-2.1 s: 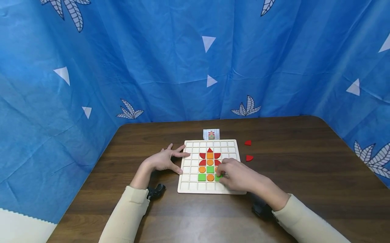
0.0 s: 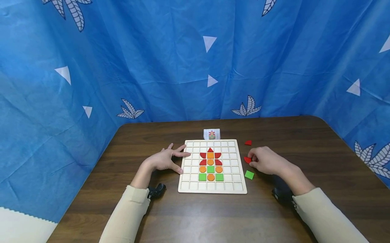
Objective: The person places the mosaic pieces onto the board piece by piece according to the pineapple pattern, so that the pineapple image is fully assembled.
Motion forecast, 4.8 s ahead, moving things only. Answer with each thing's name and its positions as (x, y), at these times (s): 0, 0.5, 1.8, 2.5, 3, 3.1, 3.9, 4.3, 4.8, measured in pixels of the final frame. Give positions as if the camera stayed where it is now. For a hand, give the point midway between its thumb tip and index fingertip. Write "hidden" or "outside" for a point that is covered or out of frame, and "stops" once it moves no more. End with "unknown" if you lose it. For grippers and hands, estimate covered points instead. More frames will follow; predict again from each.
red quarter-circle mosaic piece: (247, 160) (234, 162) (203, 184) stops
green square mosaic piece: (249, 175) (249, 175) (249, 175) (249, 175) (249, 175) (249, 175) (248, 174) (248, 173) (231, 173)
right hand: (250, 164) (237, 167) (207, 188) (212, 180) (238, 154) (240, 154) (248, 177) (249, 177) (231, 177)

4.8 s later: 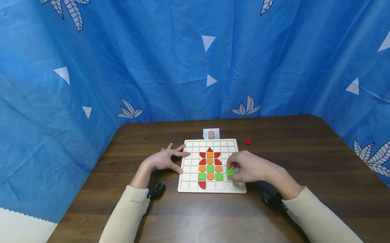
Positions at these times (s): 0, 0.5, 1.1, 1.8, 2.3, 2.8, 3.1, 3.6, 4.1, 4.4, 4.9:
green square mosaic piece: (230, 172) (212, 183) stops
red quarter-circle mosaic piece: (247, 142) (247, 142) (247, 142) (247, 142) (247, 142) (247, 142) (248, 144) (249, 147) (241, 155) (232, 165) (230, 169)
right hand: (231, 176) (211, 187) (211, 189) (214, 183) (234, 154) (247, 143) (248, 145) (249, 149) (240, 157) (231, 169) (228, 175)

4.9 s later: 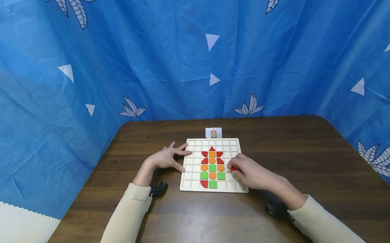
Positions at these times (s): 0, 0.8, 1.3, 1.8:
red quarter-circle mosaic piece: (233, 169) (225, 179) (221, 184) (222, 184)
right hand: (230, 175) (222, 184) (219, 189) (217, 190)

